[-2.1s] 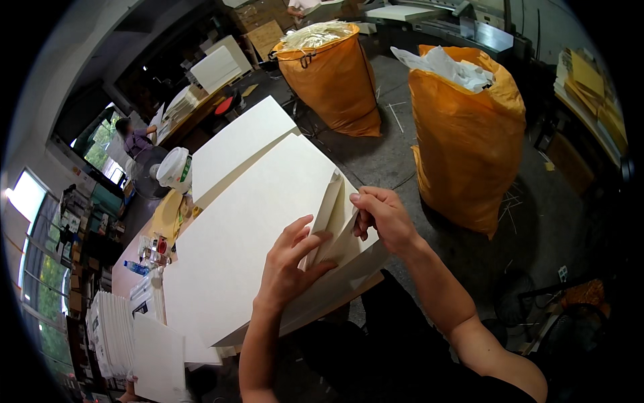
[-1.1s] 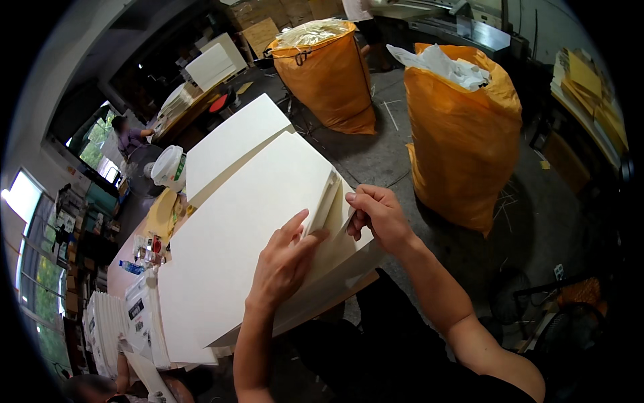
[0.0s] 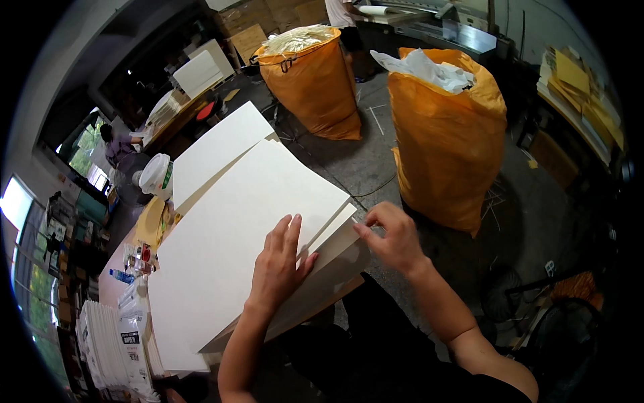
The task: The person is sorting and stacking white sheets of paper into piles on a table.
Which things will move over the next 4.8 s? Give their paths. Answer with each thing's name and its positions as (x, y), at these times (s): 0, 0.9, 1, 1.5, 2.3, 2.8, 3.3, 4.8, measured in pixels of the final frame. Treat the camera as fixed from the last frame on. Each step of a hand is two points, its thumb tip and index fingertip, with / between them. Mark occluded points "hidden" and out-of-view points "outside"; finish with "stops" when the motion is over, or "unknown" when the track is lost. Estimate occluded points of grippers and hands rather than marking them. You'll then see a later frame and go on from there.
left hand: (309, 252)/(299, 214) (313, 264)/(311, 231) (314, 266)/(312, 232) (299, 249)/(316, 227) (300, 250)/(313, 228) (313, 265)/(315, 232) (304, 252)/(315, 229) (311, 248)/(305, 206)
right hand: (357, 232)/(368, 229) (331, 202)/(343, 220) (331, 202)/(344, 220) (327, 205)/(337, 224) (333, 206)/(343, 226) (334, 203)/(342, 221) (333, 205)/(342, 222) (342, 225)/(358, 229)

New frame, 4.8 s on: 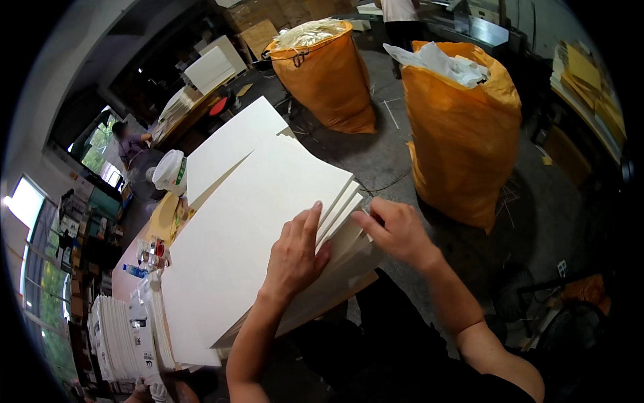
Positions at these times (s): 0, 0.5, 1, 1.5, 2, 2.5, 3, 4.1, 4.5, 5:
fanned batch of white paper sheets: (256, 227) (259, 226) (268, 221) (267, 220) (267, 220) (270, 221) (268, 221) (270, 221) (265, 234) (201, 279)
left hand: (325, 245)/(319, 203) (316, 241)/(330, 222) (328, 263)/(331, 228) (322, 256)/(334, 226) (330, 259)/(333, 231) (324, 259)/(332, 230) (328, 256)/(333, 231) (325, 263)/(331, 232) (321, 269)/(328, 236) (219, 341)/(214, 332)
right hand: (356, 222)/(373, 225) (353, 205)/(361, 223) (353, 204)/(359, 223) (365, 199)/(370, 226) (353, 203)/(361, 223) (358, 204)/(365, 226) (352, 203)/(360, 222) (370, 215)/(379, 221) (334, 290)/(331, 262) (334, 287)/(341, 254)

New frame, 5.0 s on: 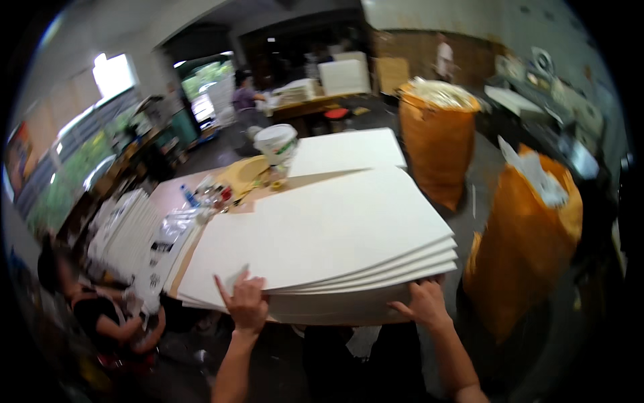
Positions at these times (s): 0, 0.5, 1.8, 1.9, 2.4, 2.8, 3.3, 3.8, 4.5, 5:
fanned batch of white paper sheets: (332, 232) (340, 254) (207, 245) (217, 263) (218, 261) stops
left hand: (261, 295)/(264, 285) (249, 313)/(274, 304) (206, 303)/(202, 297) (214, 310)/(210, 306) (211, 302)/(213, 303) (233, 303)/(231, 301) (249, 281)/(254, 270) (248, 288)/(253, 276) (238, 290)/(247, 277) (241, 289)/(247, 277)
right hand: (390, 303)/(407, 282) (407, 308)/(416, 282) (224, 271)/(235, 269) (237, 283)/(250, 286) (259, 333)/(259, 334) (427, 324)/(423, 326) (457, 265)/(450, 253) (449, 267)/(441, 257) stops

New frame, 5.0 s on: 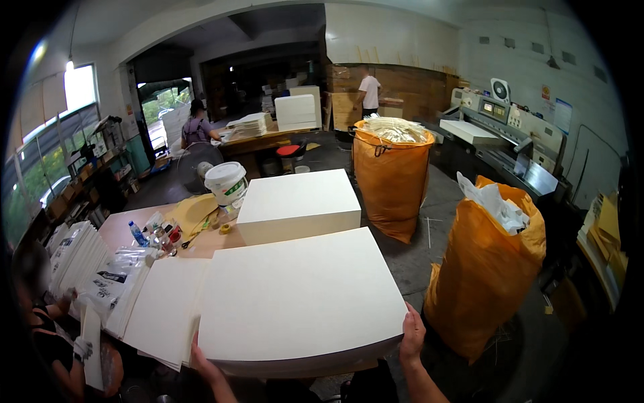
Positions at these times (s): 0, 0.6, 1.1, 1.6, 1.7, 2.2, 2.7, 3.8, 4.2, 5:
batch of white paper sheets: (300, 297) (300, 297) (300, 297) (300, 297) (300, 297) (300, 297) (297, 290) (299, 292) (295, 291) (287, 290)
left hand: (193, 346)/(198, 331) (196, 348)/(203, 335) (194, 343)/(196, 333) (365, 329)/(363, 321) (364, 329)/(362, 324) (361, 327)/(360, 321) (359, 326)/(360, 319) (363, 348)/(364, 317) (356, 340)/(354, 314) (335, 323)/(350, 313)
right hand: (411, 314)/(403, 303) (418, 312)/(403, 305) (418, 312)/(404, 304) (418, 312)/(405, 305) (416, 313)/(404, 308) (420, 313)/(431, 320) (414, 295)/(416, 307) (406, 292)/(406, 305) (398, 287)/(397, 306) (395, 290)/(395, 307)

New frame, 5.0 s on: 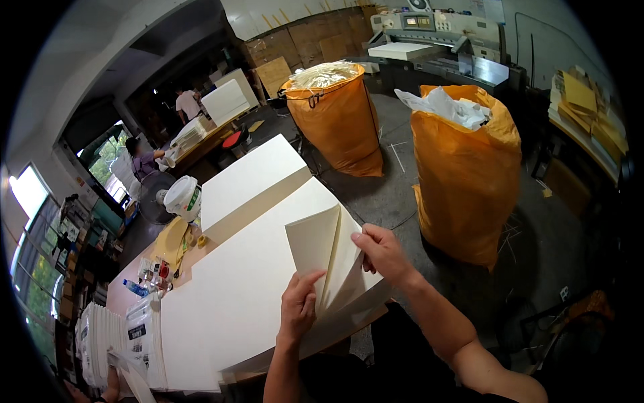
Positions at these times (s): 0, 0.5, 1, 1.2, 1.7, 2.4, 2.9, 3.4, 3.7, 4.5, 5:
left hand: (312, 289)/(322, 274) (340, 304)/(324, 283) (339, 299)/(331, 279) (338, 304)/(328, 280) (341, 302)/(333, 277) (339, 295)/(333, 267) (329, 284)/(334, 262) (353, 303)/(336, 271) (348, 300)/(336, 271) (345, 296)/(343, 272) (343, 298)/(343, 273)
right hand: (350, 235)/(361, 251) (351, 234)/(359, 252) (350, 234)/(359, 250) (352, 235)/(361, 251) (352, 234)/(359, 252) (353, 303)/(351, 290) (362, 256)/(380, 256) (359, 237)/(366, 253) (359, 238)/(367, 254) (365, 239)/(376, 255) (364, 239)/(376, 255)

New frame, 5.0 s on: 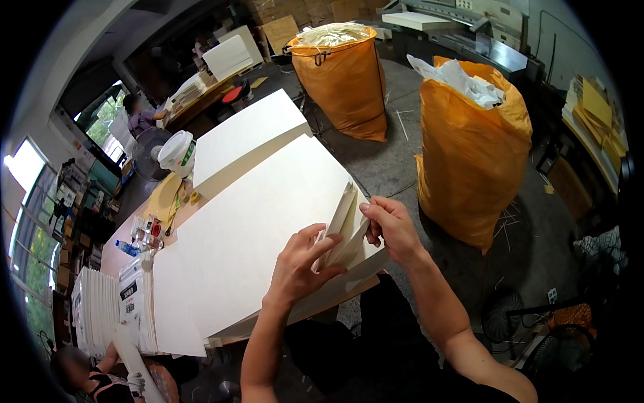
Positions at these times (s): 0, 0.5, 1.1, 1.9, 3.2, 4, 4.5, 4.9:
batch of white paper sheets: (261, 232) (261, 232) (275, 228) (271, 227) (272, 221) (275, 222) (274, 222) (266, 222)
left hand: (334, 265)/(337, 238) (338, 261)/(341, 235) (342, 268)/(358, 242) (332, 243)/(348, 214) (329, 249)/(345, 229) (336, 257)/(345, 234) (327, 250)/(340, 232) (336, 263)/(341, 237)
right hand: (363, 203)/(374, 223) (364, 202)/(376, 219) (357, 272)/(348, 258) (366, 218)/(380, 229) (364, 207)/(376, 224) (364, 205)/(372, 222) (363, 208)/(373, 224) (383, 214)/(389, 225)

